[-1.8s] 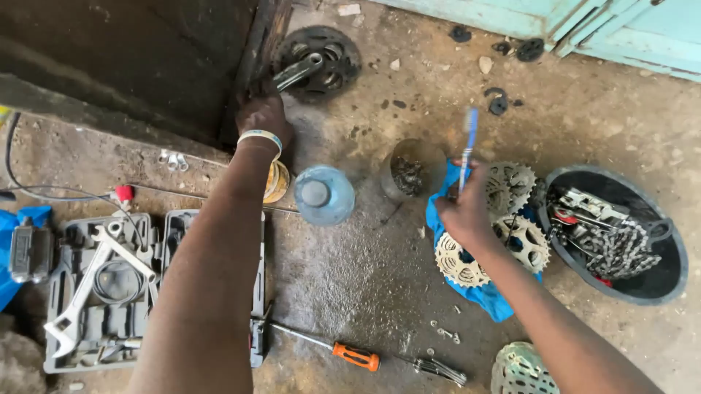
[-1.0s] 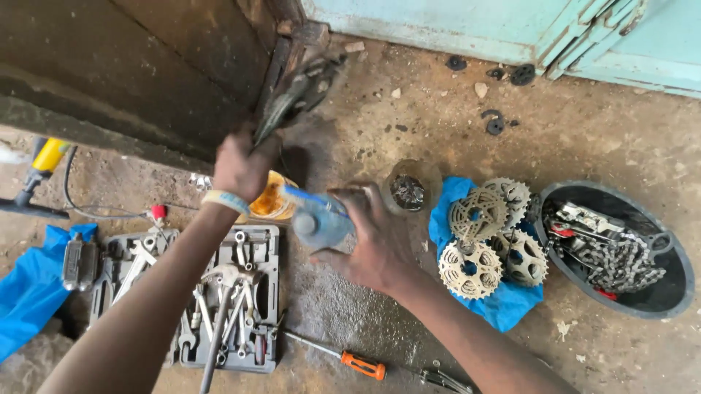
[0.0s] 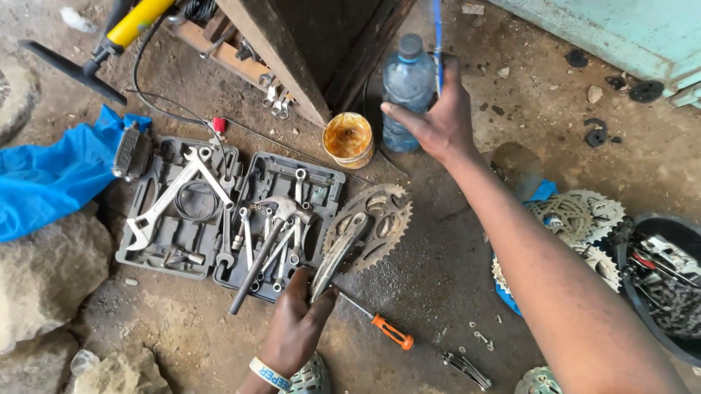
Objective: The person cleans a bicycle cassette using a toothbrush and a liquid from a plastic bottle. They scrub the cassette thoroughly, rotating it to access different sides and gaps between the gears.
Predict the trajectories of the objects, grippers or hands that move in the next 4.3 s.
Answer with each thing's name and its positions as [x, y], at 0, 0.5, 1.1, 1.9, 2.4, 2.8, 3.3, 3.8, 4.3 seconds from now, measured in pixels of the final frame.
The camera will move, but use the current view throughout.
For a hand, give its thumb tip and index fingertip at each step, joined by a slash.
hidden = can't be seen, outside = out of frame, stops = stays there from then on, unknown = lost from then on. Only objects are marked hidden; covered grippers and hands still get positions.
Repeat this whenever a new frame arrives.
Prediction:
bicycle crankset with chainrings and silver arm: [366, 227] [393, 256] [397, 269] [389, 276] [379, 278] [377, 281] [402, 289] stops
blue toothbrush: [438, 46] [500, 93] [538, 183] [503, 174] [519, 177] [541, 226] [396, 288] [415, 258] [410, 261]
clear blue plastic bottle: [406, 96] [401, 126] stops
left hand: [335, 291]/[326, 291] [354, 326]/[349, 314] [369, 327]/[362, 306] [376, 321]/[364, 315] [370, 325]/[360, 313] [369, 334]/[358, 326] [394, 329]/[384, 333] [387, 328]/[377, 333] [384, 326]/[375, 329]
right hand: [385, 105]/[428, 62] [490, 119]/[507, 103] [544, 190]/[549, 196] [508, 177]/[511, 183] [523, 176]/[534, 195] [555, 239]/[558, 234] [407, 294]/[405, 288] [420, 267]/[428, 267] [420, 267]/[425, 265]

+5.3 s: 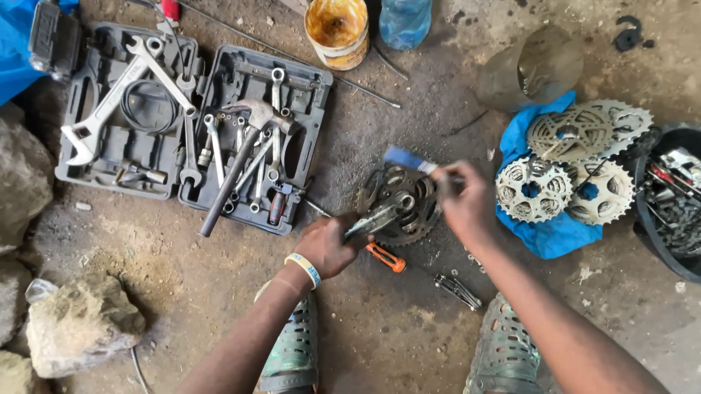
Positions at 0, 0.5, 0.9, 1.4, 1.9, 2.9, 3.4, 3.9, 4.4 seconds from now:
bicycle crankset with chainrings and silver arm: [400, 204] [399, 204] [401, 202] [395, 185] [391, 188] [393, 188] [398, 182] [405, 175] [405, 171]
blue toothbrush: [427, 167] [424, 181] [508, 113] [539, 76] [485, 149] [402, 155] [403, 158] [400, 160] [465, 116]
left hand: [369, 243]/[362, 235] [370, 241]/[363, 236] [371, 244]/[367, 240] [372, 229]/[363, 227] [375, 219]/[358, 205] [360, 226]/[358, 232] [364, 217]/[354, 210] [363, 202]/[358, 190] [363, 202]/[357, 189]
right hand: [433, 175]/[436, 178] [432, 189]/[437, 188] [523, 128]/[523, 128] [571, 94]/[568, 91] [512, 160]/[503, 158] [416, 162]/[418, 159] [414, 154]/[415, 158] [415, 159]/[415, 163] [478, 123]/[486, 125]

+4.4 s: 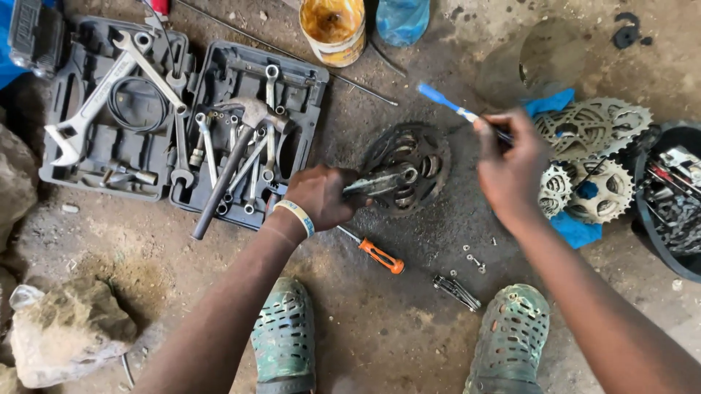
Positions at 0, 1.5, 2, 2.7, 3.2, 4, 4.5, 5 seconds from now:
bicycle crankset with chainrings and silver arm: [404, 171] [408, 203] [419, 201] [410, 200] [404, 204] [366, 175] [371, 174] [369, 167]
blue toothbrush: [466, 114] [471, 189] [470, 164] [486, 160] [475, 169] [544, 148] [544, 70] [562, 75]
left hand: [362, 202]/[356, 189] [378, 253]/[349, 259] [387, 251]/[365, 251] [381, 252]/[353, 268] [376, 257]/[344, 277] [354, 229]/[324, 258] [361, 233]/[327, 261] [361, 227]/[335, 254]
right hand: [479, 121]/[487, 123] [483, 200]/[483, 186] [479, 177]/[481, 177] [491, 173]/[494, 173] [486, 177]/[491, 185] [561, 165]/[566, 159] [582, 74]/[571, 97] [579, 73]/[574, 72]

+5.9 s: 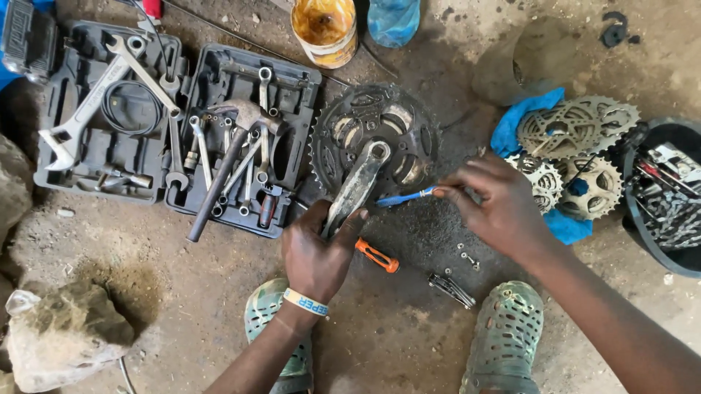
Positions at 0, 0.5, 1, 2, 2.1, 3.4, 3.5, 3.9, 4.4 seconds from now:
bicycle crankset with chainrings and silver arm: [373, 148] [367, 144] [371, 150] [402, 197] [406, 200] [386, 211] [381, 209] [376, 198] [381, 195]
blue toothbrush: [428, 192] [440, 179] [448, 182] [538, 119] [603, 61] [447, 215] [434, 218] [383, 179] [408, 157]
left hand: [366, 211]/[341, 231] [357, 206]/[335, 228] [359, 213]/[349, 220] [358, 254]/[355, 273] [361, 260]/[352, 278] [359, 249]/[374, 265] [352, 250]/[358, 269] [340, 231]/[332, 235] [336, 225]/[333, 226]
right hand: [444, 189]/[441, 193] [459, 184]/[456, 186] [461, 182]/[458, 183] [548, 139]/[548, 157] [619, 79]/[628, 83] [461, 226]/[460, 212] [450, 219]/[449, 212] [395, 175]/[394, 176] [418, 164]/[421, 159]

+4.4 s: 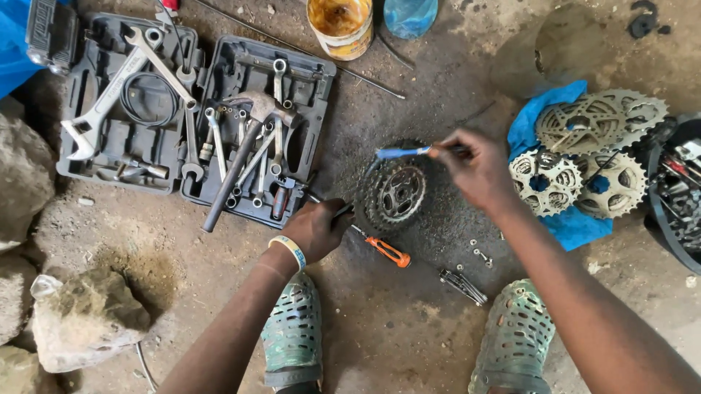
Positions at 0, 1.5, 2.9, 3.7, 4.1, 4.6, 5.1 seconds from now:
bicycle crankset with chainrings and silver arm: [394, 189] [390, 195] [387, 197] [389, 214] stops
blue toothbrush: [424, 151] [479, 129] [497, 166] [471, 202] [491, 225] [419, 264] [436, 263]
grimy cut-off plastic container: [547, 50] [547, 50] [489, 148] [466, 194] [477, 191] stops
left hand: [349, 219]/[346, 220] [351, 226]/[347, 224] [352, 238]/[348, 253] [353, 248]/[350, 263] [362, 252]/[363, 269] [360, 255]/[363, 273] [362, 253]/[369, 270]
right hand: [433, 158]/[436, 153] [483, 136]/[495, 139] [508, 190]/[496, 182] [473, 217]/[495, 215] [506, 239]/[504, 225] [433, 277]/[432, 274] [444, 272]/[449, 270]

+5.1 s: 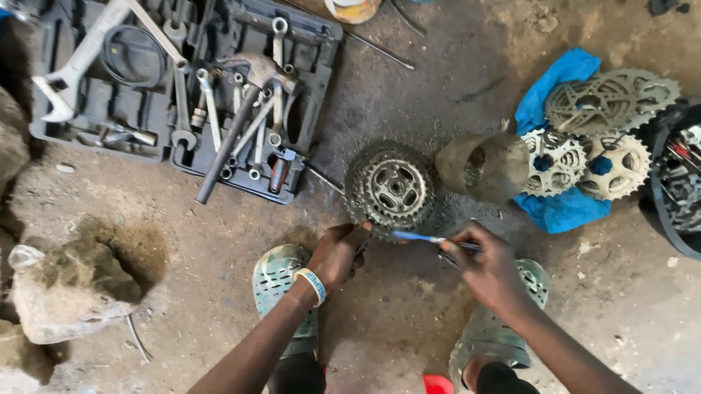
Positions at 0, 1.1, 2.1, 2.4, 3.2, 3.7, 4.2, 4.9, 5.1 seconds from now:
bicycle crankset with chainrings and silver arm: [391, 189] [395, 189] [391, 187] [378, 173] [373, 166] [381, 179] [395, 171] [388, 154] [394, 157]
blue toothbrush: [436, 240] [434, 242] [500, 240] [558, 171] [485, 164] [472, 237] [491, 199] [504, 181] [522, 167]
left hand: [363, 229]/[370, 245] [369, 222]/[370, 247] [363, 215]/[362, 242] [355, 206]/[351, 236] [373, 208]/[332, 186] [373, 230]/[341, 220] [387, 229]/[357, 213] [384, 214]/[355, 199] [384, 217]/[344, 227]
right hand: [444, 249]/[449, 247] [441, 247]/[449, 251] [514, 246]/[518, 245] [571, 180]/[585, 179] [533, 179]/[516, 145] [483, 243]/[486, 241] [513, 201]/[507, 206] [527, 186]/[523, 184] [543, 165]/[541, 173]

